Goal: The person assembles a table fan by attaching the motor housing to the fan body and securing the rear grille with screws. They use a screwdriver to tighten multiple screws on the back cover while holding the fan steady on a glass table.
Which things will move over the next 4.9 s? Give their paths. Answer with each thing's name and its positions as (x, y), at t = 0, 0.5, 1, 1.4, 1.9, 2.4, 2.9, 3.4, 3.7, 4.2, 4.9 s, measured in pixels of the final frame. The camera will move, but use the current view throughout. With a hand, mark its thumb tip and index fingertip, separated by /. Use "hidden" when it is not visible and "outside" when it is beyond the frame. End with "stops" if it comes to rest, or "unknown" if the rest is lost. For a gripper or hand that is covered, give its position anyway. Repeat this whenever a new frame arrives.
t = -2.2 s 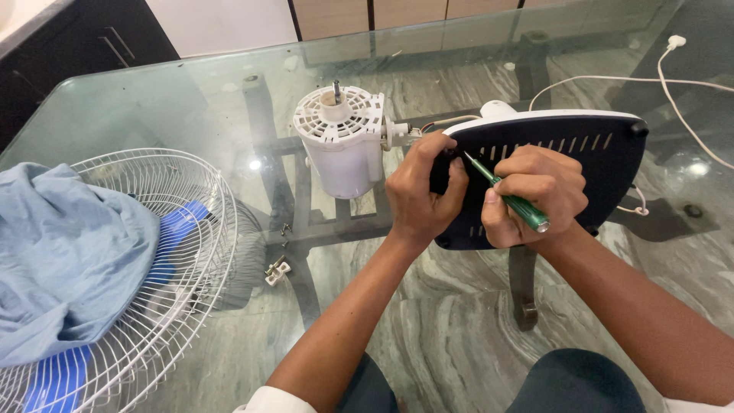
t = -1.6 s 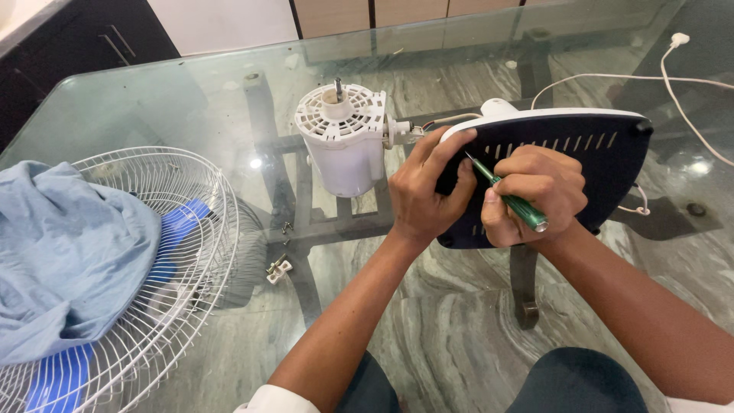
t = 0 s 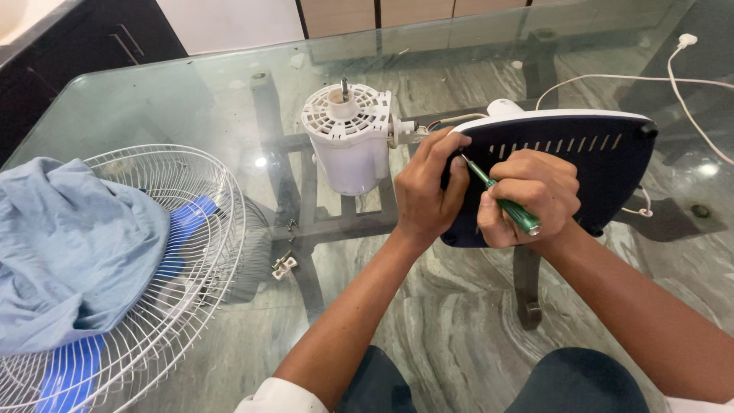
green screwdriver: (499, 194) (500, 190) (498, 193) (496, 198) (496, 194) (494, 185) (486, 176) stops
left hand: (460, 155)/(459, 133) (458, 158)/(458, 136) (471, 160)/(447, 137) (473, 160)/(448, 141) (487, 173)/(453, 140) (468, 162)/(470, 148) (465, 163)/(440, 114) stops
right hand: (486, 184)/(498, 182) (483, 177)/(500, 174) (478, 180)/(495, 177) (475, 179)/(487, 177) (480, 196)/(484, 185) (467, 201)/(505, 178) (474, 173)/(493, 171) (482, 185)/(498, 181) stops

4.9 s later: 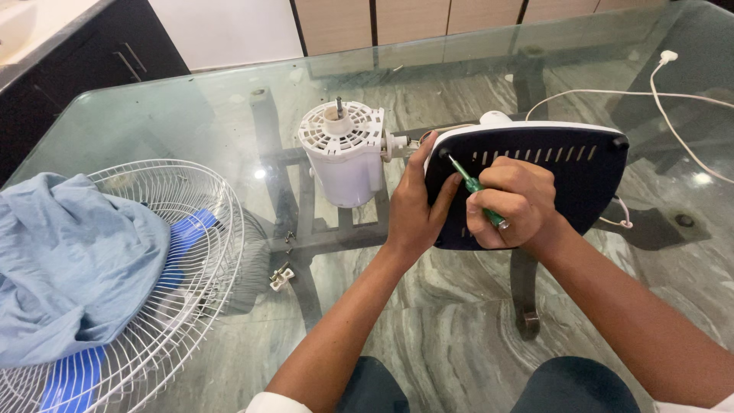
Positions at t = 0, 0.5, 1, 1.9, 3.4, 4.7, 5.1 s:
green screwdriver: (476, 189) (480, 187) (467, 187) (464, 199) (449, 177) (448, 200) (437, 200)
white table fan body with black base: (524, 185) (525, 185) (525, 184) (522, 183) (522, 182) (508, 190) (513, 186)
left hand: (458, 176)/(430, 132) (458, 176)/(431, 130) (456, 177)/(429, 131) (455, 176)/(427, 131) (452, 180)/(425, 131) (441, 182)/(412, 140) (453, 174)/(423, 133)
right hand: (467, 196)/(479, 192) (474, 191)/(487, 180) (460, 186)/(471, 185) (454, 201)/(467, 192) (449, 197)/(440, 196) (443, 206)/(463, 201) (449, 219)/(424, 225)

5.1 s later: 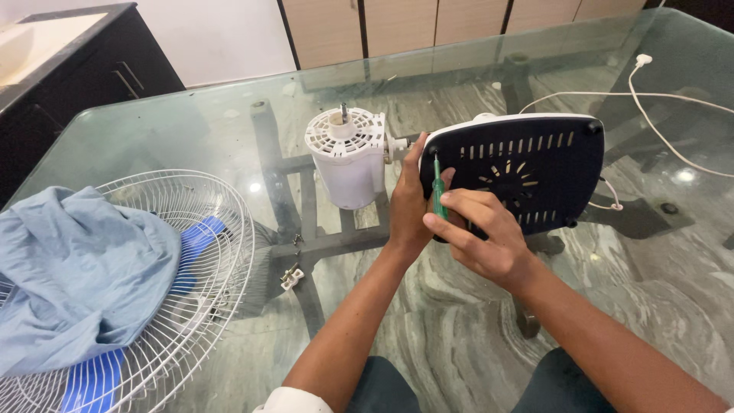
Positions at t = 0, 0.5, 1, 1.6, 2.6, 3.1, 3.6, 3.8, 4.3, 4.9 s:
green screwdriver: (439, 193) (451, 185) (456, 183) (459, 180) (449, 186) stops
right hand: (450, 212)/(428, 216) (451, 199)/(443, 198) (446, 195)/(435, 193) (455, 188)/(442, 188) (433, 197)/(427, 200) (435, 199)/(427, 199) (439, 206)/(439, 200) (443, 199)/(443, 199) (440, 204)/(432, 197) (429, 210)/(450, 204)

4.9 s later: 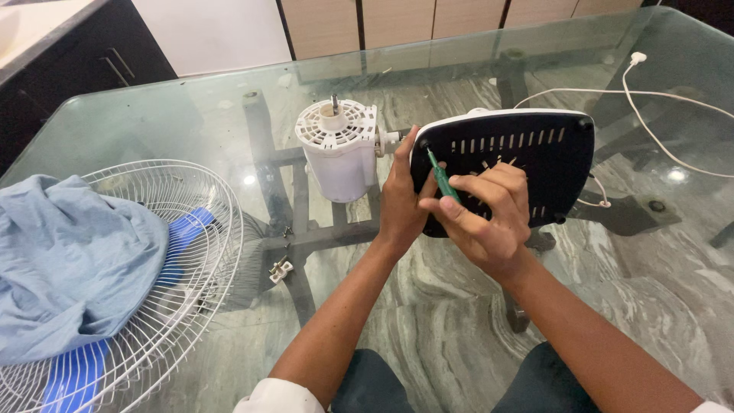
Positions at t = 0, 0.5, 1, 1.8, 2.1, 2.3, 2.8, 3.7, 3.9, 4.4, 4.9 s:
green screwdriver: (443, 181) (440, 170) (610, 175) (639, 170) (639, 179) (626, 188) (616, 186) (614, 187) (612, 187) (600, 182) (602, 176)
white table fan body with black base: (501, 173) (503, 175) (500, 182) (498, 177) (494, 176) (493, 180) (486, 183) (485, 182) (484, 183) (481, 183) (474, 182)
left hand: (441, 166)/(413, 126) (441, 168)/(414, 125) (439, 168)/(418, 131) (584, 146)/(586, 126) (580, 155)/(585, 127) (579, 153)/(587, 131) (576, 156)/(582, 134) (574, 155)/(580, 133) (573, 154)/(579, 133) (570, 151)/(574, 130) (560, 151)/(565, 130)
right hand: (422, 206)/(442, 200) (448, 197)/(441, 188) (602, 186)/(638, 179) (645, 178)/(660, 175) (645, 191)/(665, 184) (624, 201)/(650, 197) (610, 197)/(638, 194) (607, 196)/(635, 195) (605, 194)/(633, 193) (579, 183)/(615, 184) (588, 171)/(608, 167)

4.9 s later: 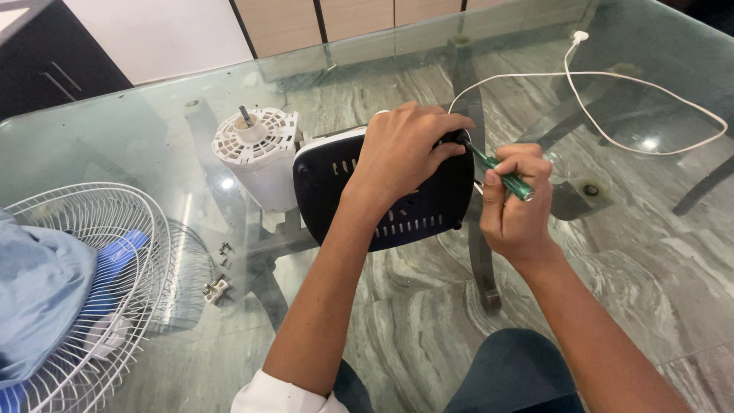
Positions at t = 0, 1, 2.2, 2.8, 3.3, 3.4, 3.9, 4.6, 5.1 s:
green screwdriver: (501, 173) (500, 174) (493, 170) (493, 172) (488, 175) (489, 176) (473, 174) (498, 152) (480, 158)
white table fan body with black base: (383, 187) (382, 187) (375, 185) (375, 185) (374, 187) (375, 187) (372, 187) stops
left hand: (463, 150)/(466, 127) (462, 148)/(465, 124) (455, 144)/(456, 121) (454, 144)/(454, 121) (454, 145)/(453, 121) (453, 144)/(453, 121) (450, 146)/(450, 123) (450, 145)/(451, 123) (445, 141)/(446, 117)
right hand: (489, 168)/(506, 164) (479, 169)/(501, 165) (472, 165)/(496, 161) (471, 163)/(500, 168) (467, 168)/(495, 173) (471, 164)/(497, 171) (451, 164)/(478, 169) (487, 170)/(510, 160) (483, 173)/(476, 166)

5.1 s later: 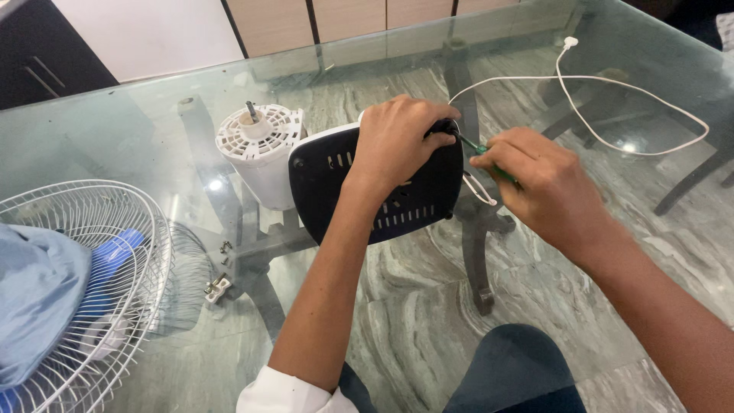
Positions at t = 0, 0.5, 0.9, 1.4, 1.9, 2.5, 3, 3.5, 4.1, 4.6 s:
green screwdriver: (487, 156) (501, 164) (489, 158) (504, 150) (496, 154) (491, 156) (486, 159) (492, 160) stops
right hand: (489, 170)/(484, 163) (480, 145)/(502, 140) (476, 167)/(488, 147) (492, 144)/(511, 130) (473, 158)/(498, 122) (471, 167)/(485, 143) (484, 167)/(470, 149) (483, 166)/(487, 127) (479, 160)/(486, 141) (487, 172)/(497, 158)

